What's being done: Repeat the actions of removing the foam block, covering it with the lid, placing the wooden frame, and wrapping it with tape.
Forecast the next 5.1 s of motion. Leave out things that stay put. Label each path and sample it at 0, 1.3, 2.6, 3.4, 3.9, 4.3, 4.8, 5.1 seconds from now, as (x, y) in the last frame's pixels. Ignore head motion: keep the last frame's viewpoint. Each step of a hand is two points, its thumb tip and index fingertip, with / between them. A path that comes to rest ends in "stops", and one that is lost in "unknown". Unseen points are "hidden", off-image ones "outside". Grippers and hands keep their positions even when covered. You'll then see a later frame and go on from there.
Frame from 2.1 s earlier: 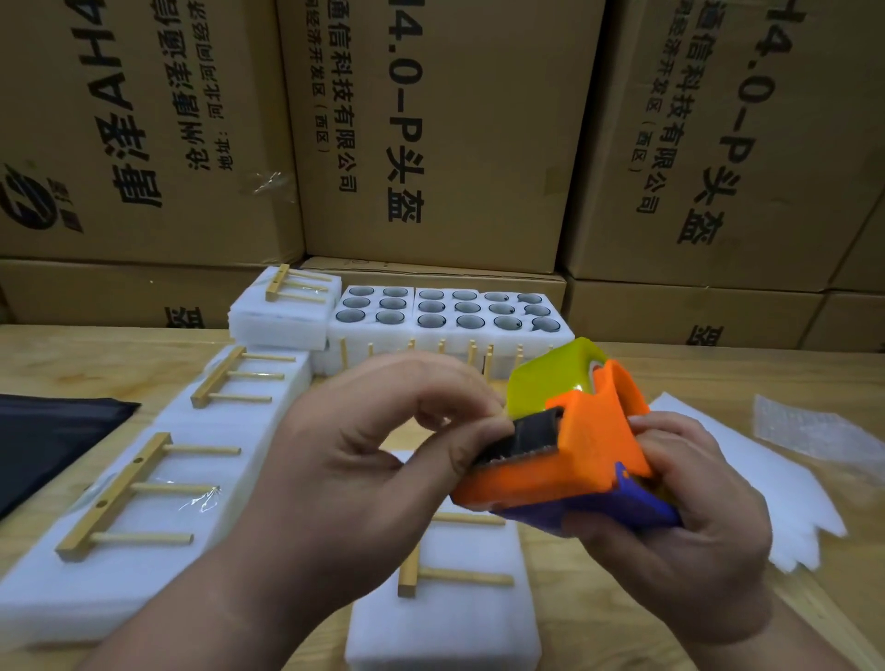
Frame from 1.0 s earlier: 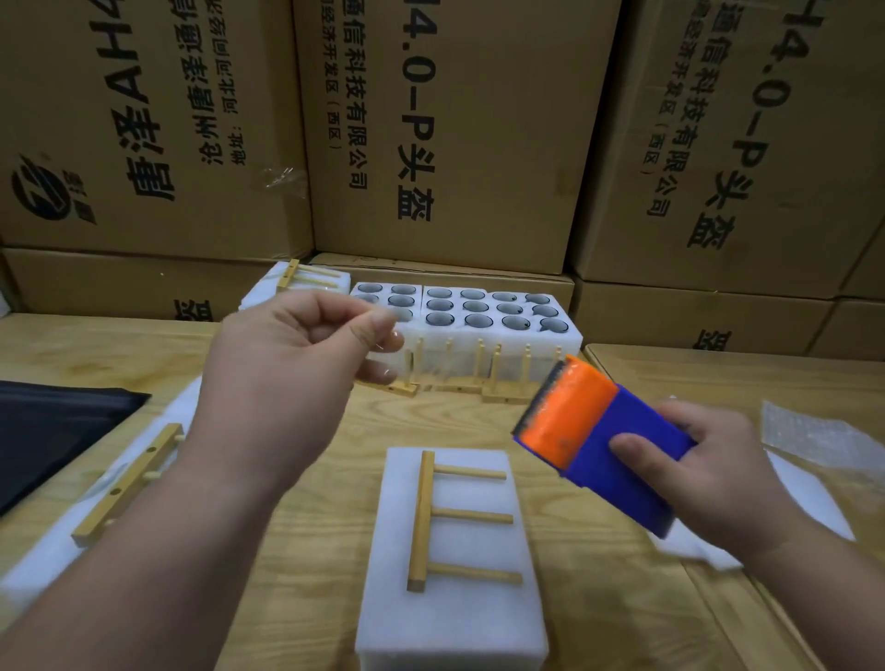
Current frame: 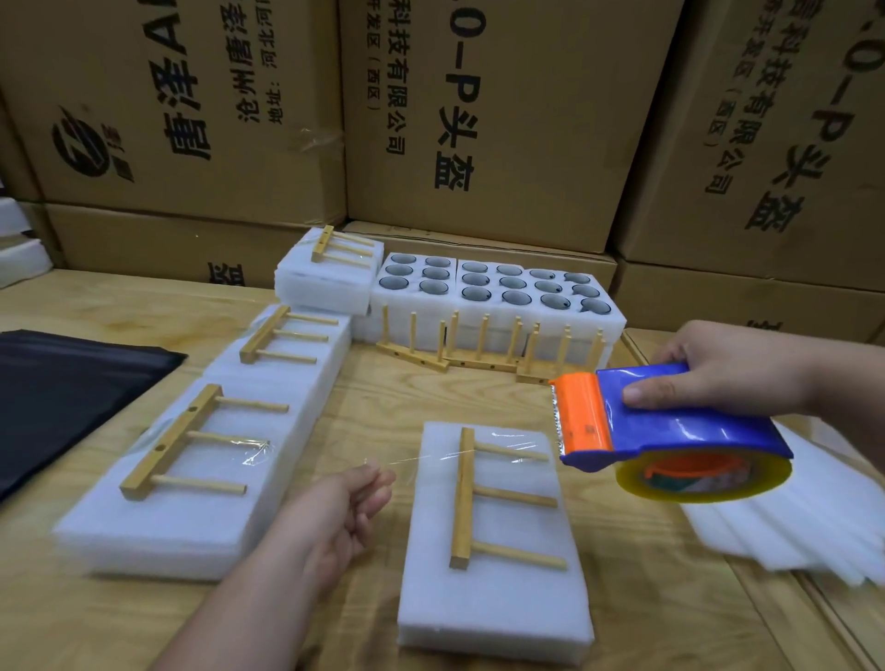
orange and blue tape dispenser: (671, 432) (660, 462) (789, 503) (690, 509) (665, 458) (658, 450) (840, 646) (825, 625)
left hand: (380, 467)/(383, 470) (413, 512)/(385, 477) (603, 559)/(525, 431) (601, 559)/(567, 461) (591, 549)/(538, 444) (594, 556)/(533, 447) (597, 558)/(533, 448) (600, 544)/(541, 439)
right hand: (617, 387)/(659, 417) (607, 420)/(653, 448) (741, 469)/(768, 490) (606, 453)/(653, 454) (559, 474)/(561, 475) (637, 406)/(696, 454) (811, 651)/outside (825, 578)/(843, 532)

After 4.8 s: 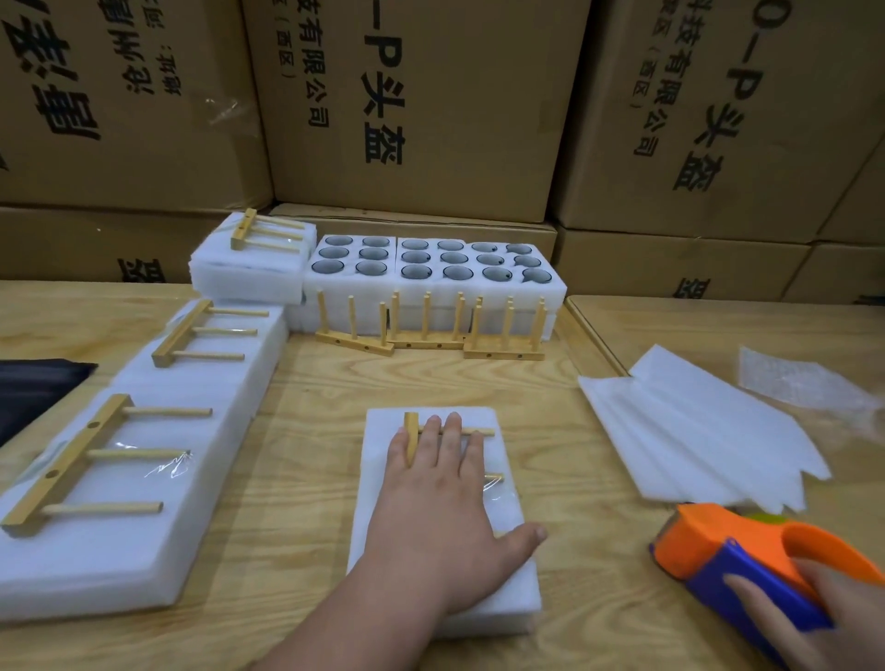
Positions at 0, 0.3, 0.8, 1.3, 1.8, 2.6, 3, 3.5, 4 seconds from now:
orange and blue tape dispenser: (761, 574) (738, 562) (678, 528) stops
lidded foam block with wooden frame on top: (442, 515) (442, 515) (442, 515) (443, 514) (441, 497) (191, 323) (195, 326) (185, 322) (182, 322)
left hand: (540, 526)/(476, 424) (540, 513)/(482, 414) (381, 469)/(364, 423) (369, 516)/(358, 492) (390, 527)/(395, 462) (121, 308)/(125, 322) (120, 316)/(114, 332) (295, 339)/(230, 288) (255, 358)/(248, 298)
right hand: (738, 581)/(789, 613) (744, 516)/(760, 469) (540, 457)/(533, 427) (513, 466)/(490, 441) (517, 451)/(460, 440) (451, 470)/(471, 414) (453, 470)/(471, 414) (456, 474)/(475, 421) (456, 475)/(475, 423)

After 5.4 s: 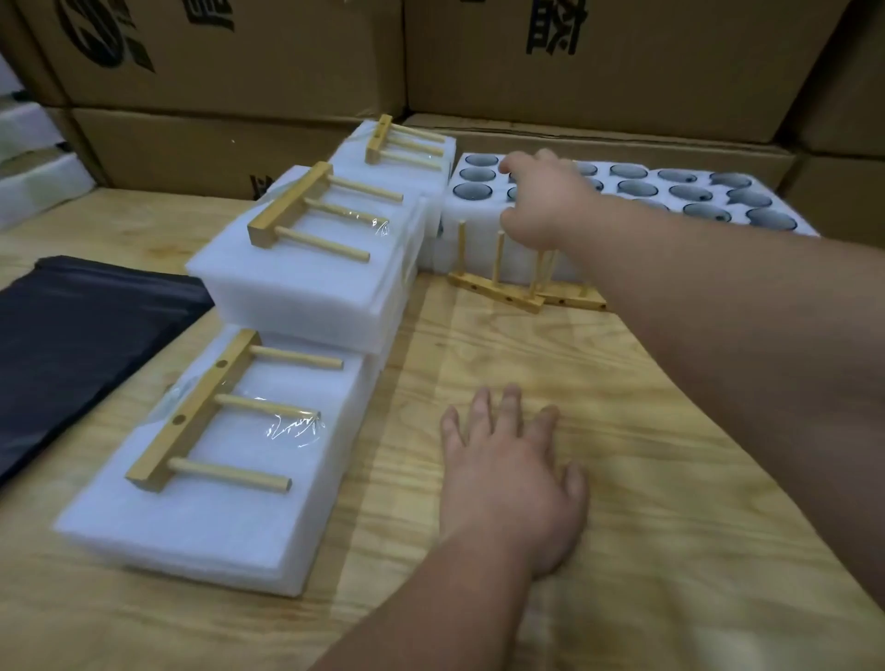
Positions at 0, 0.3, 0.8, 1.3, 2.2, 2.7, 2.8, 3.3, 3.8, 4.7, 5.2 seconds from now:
foam block holding six glass cups: (495, 196) (490, 194) (492, 158) (580, 108) (715, 464) (679, 462) (678, 460) (703, 485) (761, 513) outside outside
left hand: (578, 456)/(549, 393) (581, 455)/(548, 388) (579, 455)/(548, 390) (578, 453)/(548, 394) (540, 432)/(546, 405) (541, 427)/(549, 392) (542, 428)/(551, 391) (543, 427)/(540, 433) (535, 428)/(532, 451) (577, 449)/(587, 387) (554, 536)/(571, 459)
right hand: (516, 210)/(507, 170) (491, 216)/(474, 196) (504, 181)/(472, 152) (591, 157)/(568, 108) (673, 501)/(656, 433) (757, 487)/(762, 428) (750, 484)/(761, 430) (747, 494)/(748, 455) (763, 483)/(749, 453) (808, 534)/(763, 514) (821, 633)/(793, 633)

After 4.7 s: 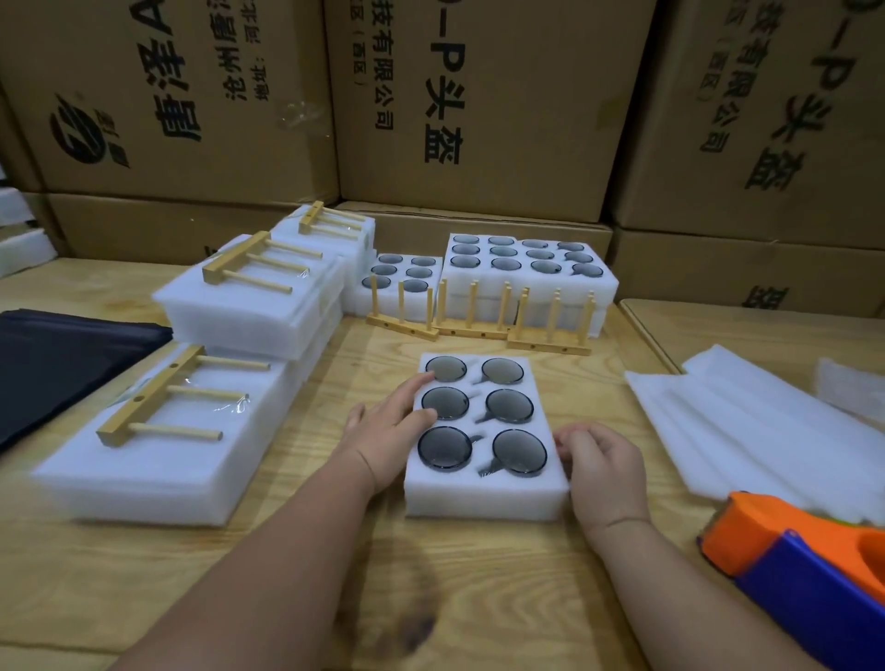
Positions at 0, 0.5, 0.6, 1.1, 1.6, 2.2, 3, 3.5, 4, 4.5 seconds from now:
foam block holding six glass cups: (481, 426) (471, 497) (470, 500) (470, 500) (482, 513) stops
thin white foam lid: (788, 415) (788, 415) (788, 415) (788, 415) (788, 415) (768, 412) (512, 446) (564, 244) (488, 457) (483, 471)
left hand: (428, 405)/(442, 370) (405, 453)/(423, 411) (401, 447)/(418, 406) (390, 455)/(409, 435) (387, 454)/(410, 439) (388, 454)/(418, 443) (404, 462)/(423, 440) (405, 460)/(415, 439) (410, 472)/(419, 439) (390, 438)/(415, 435)
right hand: (566, 443)/(547, 439) (579, 506)/(560, 506) (576, 526)/(560, 516) (831, 415)/(832, 388) (800, 415)/(842, 394) (804, 403)/(814, 414) (576, 414)/(570, 431) (610, 297)/(611, 296) (573, 465)/(554, 444) (569, 471)/(548, 460)

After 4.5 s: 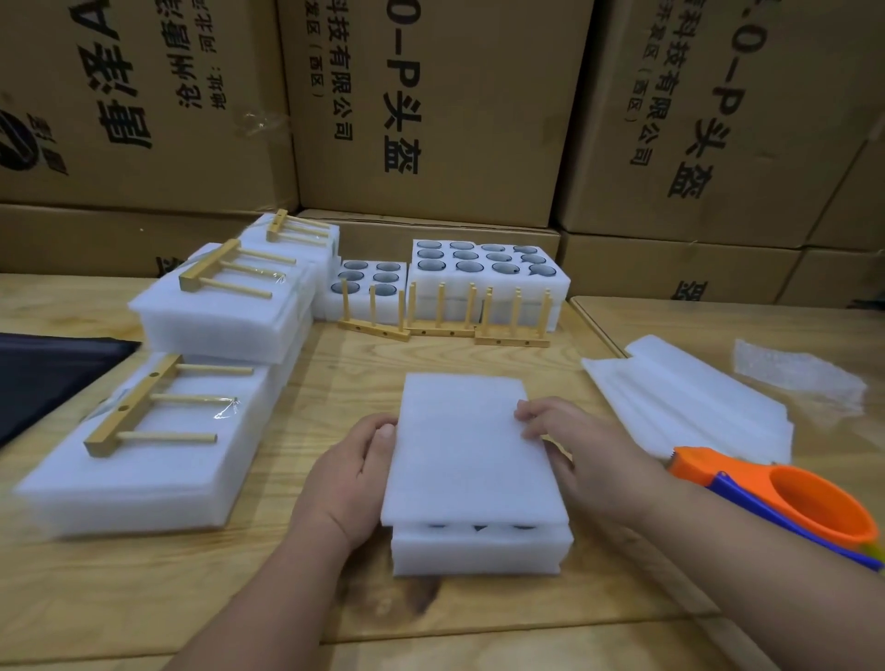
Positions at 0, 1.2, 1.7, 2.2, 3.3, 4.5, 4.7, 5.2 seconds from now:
thin white foam lid: (470, 450) (478, 459) (478, 459) (478, 459) (478, 459) (478, 459) (478, 459) (477, 472)
wooden frame with three pegs: (373, 318) (373, 318) (373, 318) (373, 318) (364, 353) (477, 411) (473, 415) (473, 425)
left hand: (385, 426)/(405, 424) (393, 461)/(404, 435) (390, 374)/(386, 361) (402, 349)/(381, 318) (396, 379)/(379, 368) (500, 450)/(490, 407) (481, 414)/(476, 391) (477, 415)/(465, 421)
right hand: (544, 443)/(525, 435) (521, 444)/(527, 429) unknown

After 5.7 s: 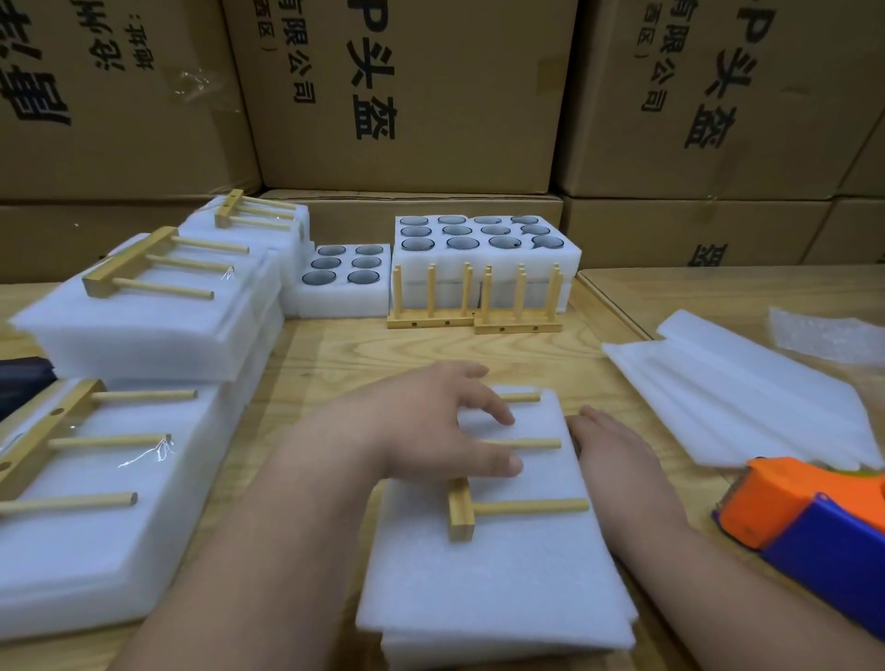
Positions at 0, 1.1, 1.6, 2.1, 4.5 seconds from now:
thin white foam lid: (495, 515) (504, 510) (507, 512) (510, 514) (498, 541)
wooden frame with three pegs: (488, 454) (487, 447) (475, 429) stops
left hand: (524, 463)/(520, 414) (520, 450)/(495, 409) unknown

